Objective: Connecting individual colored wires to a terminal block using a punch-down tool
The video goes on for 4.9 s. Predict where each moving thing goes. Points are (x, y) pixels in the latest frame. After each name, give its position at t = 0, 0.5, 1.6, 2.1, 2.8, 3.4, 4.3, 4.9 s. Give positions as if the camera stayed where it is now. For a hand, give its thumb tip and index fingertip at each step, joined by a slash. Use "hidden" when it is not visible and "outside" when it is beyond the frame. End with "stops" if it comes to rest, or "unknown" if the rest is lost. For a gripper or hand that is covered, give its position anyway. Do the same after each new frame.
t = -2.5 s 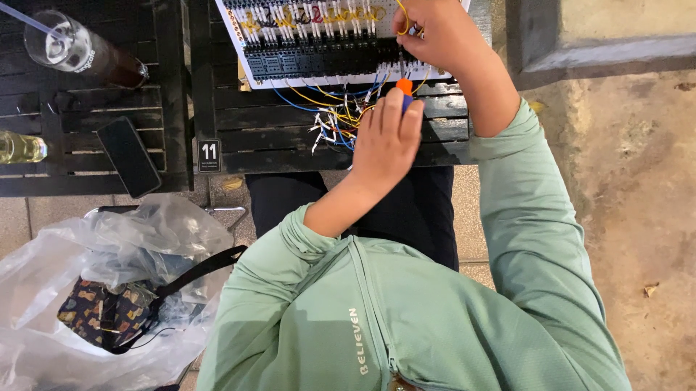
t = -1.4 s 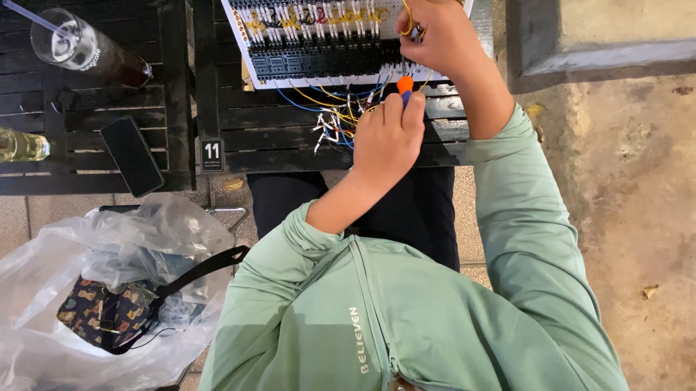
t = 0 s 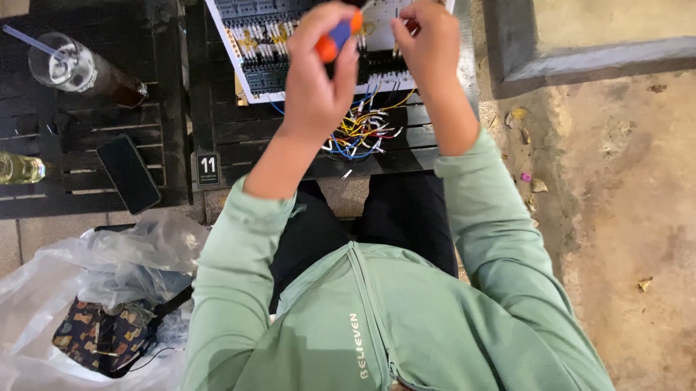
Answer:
orange and blue screwdriver: (344, 30) (377, 13) (419, 12) (348, 76) (392, 95) (395, 103) (394, 89) (392, 109)
left hand: (348, 49)/(345, 21) (386, 18)/(388, 7) (407, 31)/outside (354, 84)/(342, 60) (400, 121)/(405, 112) (406, 126)/(405, 104) (404, 107)/(396, 92) (405, 114)/(393, 96)
right hand: (393, 22)/(400, 25) (394, 23)/(400, 27) (397, 45)/(403, 50) (422, 38)/(423, 44) (397, 52)/(393, 45) stops

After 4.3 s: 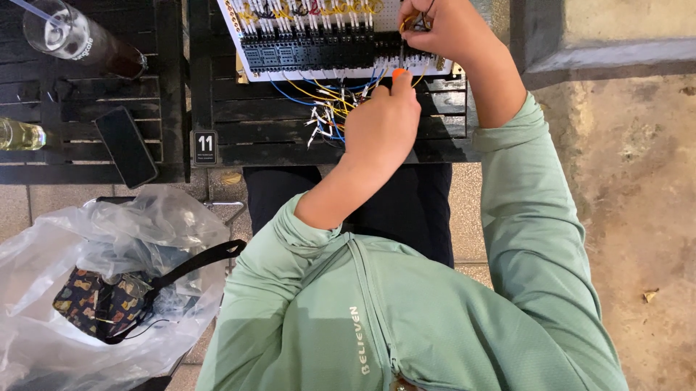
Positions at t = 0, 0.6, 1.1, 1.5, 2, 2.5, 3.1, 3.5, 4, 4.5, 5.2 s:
orange and blue screwdriver: (400, 76) (397, 98) (391, 86) (401, 92) (400, 97) (398, 101) (399, 93) (415, 96) (416, 96) (415, 94) (409, 86)
black wire: (428, 11) (430, 8) (431, 7) (433, 8) (434, 7) (431, 10) (431, 13) (431, 12) (431, 12) (431, 12) (427, 25)
left hand: (410, 96)/(402, 80) (410, 104)/(399, 84) (388, 88)/(392, 95) (411, 91)/(409, 99) (409, 90)/(402, 104) (406, 100)/(414, 102) (401, 83)/(418, 90) (413, 86)/(428, 90) (402, 86)/(434, 92) (392, 58)/(397, 18) (400, 32)/(402, 34)
right hand: (409, 33)/(403, 27) (406, 33)/(407, 24) (407, 34)/(405, 25) (410, 34)/(406, 26) (406, 34)/(407, 26) (407, 34)/(406, 28) (411, 37)/(405, 28) (443, 56)/(451, 38) (409, 120)/(432, 106) (416, 115)/(427, 104) (412, 116)/(401, 112)

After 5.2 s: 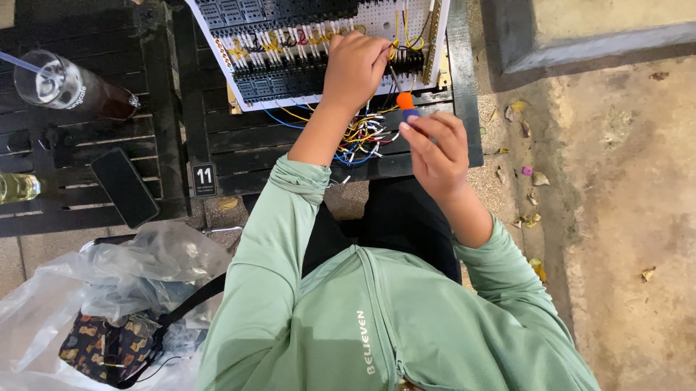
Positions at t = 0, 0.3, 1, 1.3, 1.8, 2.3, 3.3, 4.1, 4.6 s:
orange and blue screwdriver: (406, 103) (406, 100) (402, 103) (413, 101) (403, 110) (398, 113) (452, 131) (413, 147) (372, 21)
black wire: (414, 42) (414, 40) (416, 39) (416, 39) (416, 39) (416, 39) (391, 18) hidden hidden
left hand: (387, 50)/(389, 51) (386, 49)/(388, 51) (384, 49)/(385, 53) (384, 50)/(385, 55) (385, 51)/(387, 52) (386, 51)/(388, 49) (377, 38)/(377, 46) (385, 169)/(385, 128) (384, 39)/(378, 3)
right hand: (411, 130)/(400, 128) (414, 134)/(400, 126) (406, 138)/(391, 136) (415, 122)/(417, 116) (391, 139)/(399, 136) (389, 149)/(392, 144) (472, 154)/(475, 154) (406, 169)/(416, 171) (431, 23)/(429, 24)

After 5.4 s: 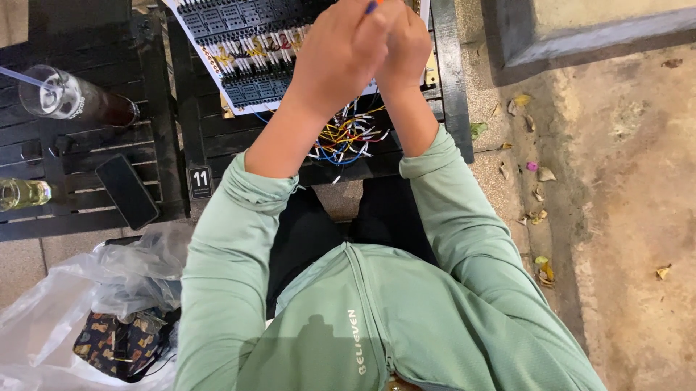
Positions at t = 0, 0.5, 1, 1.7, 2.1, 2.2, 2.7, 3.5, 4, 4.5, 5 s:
orange and blue screwdriver: (373, 5) hidden hidden (376, 101) (386, 107) (386, 106) (387, 106) (386, 106) (384, 99) stops
yellow wire with white ferrule: hidden hidden hidden hidden (362, 56) (352, 66) (351, 59) (351, 59) (352, 59) (355, 51) (354, 50)
left hand: (377, 24)/(391, 11) (388, 16)/outside (393, 17)/outside (387, 128)/(389, 118) (399, 127)/(409, 129) (400, 127)/(407, 133) (398, 128)/(408, 130) (399, 127)/(403, 129) (388, 121)/(394, 109) (394, 122)/(401, 100) (403, 111)/(397, 106)
right hand: (388, 22)/(391, 28) (390, 27)/(391, 31) (392, 44)/(394, 44) (382, 44)/(380, 26) (384, 52)/(378, 47) (383, 51)/(378, 47) (384, 49)/(378, 48) (380, 53)/(378, 50) (386, 49)/(378, 49) stops

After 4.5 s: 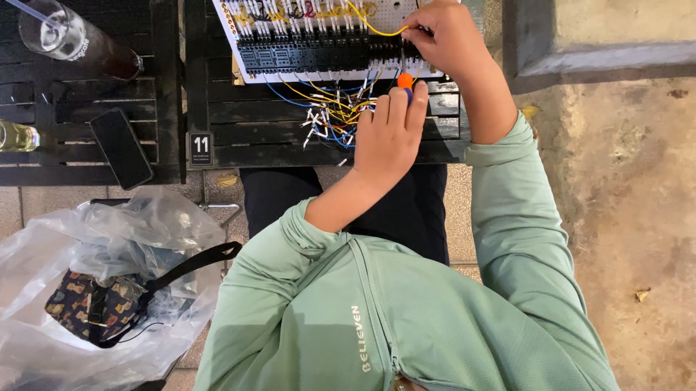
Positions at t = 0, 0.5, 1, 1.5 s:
orange and blue screwdriver: (405, 83) (403, 82) (402, 63) (405, 75)
left hand: (409, 106)/(421, 84) (421, 96)/(416, 90) (431, 74)/(406, 80) (410, 82)/(421, 85)

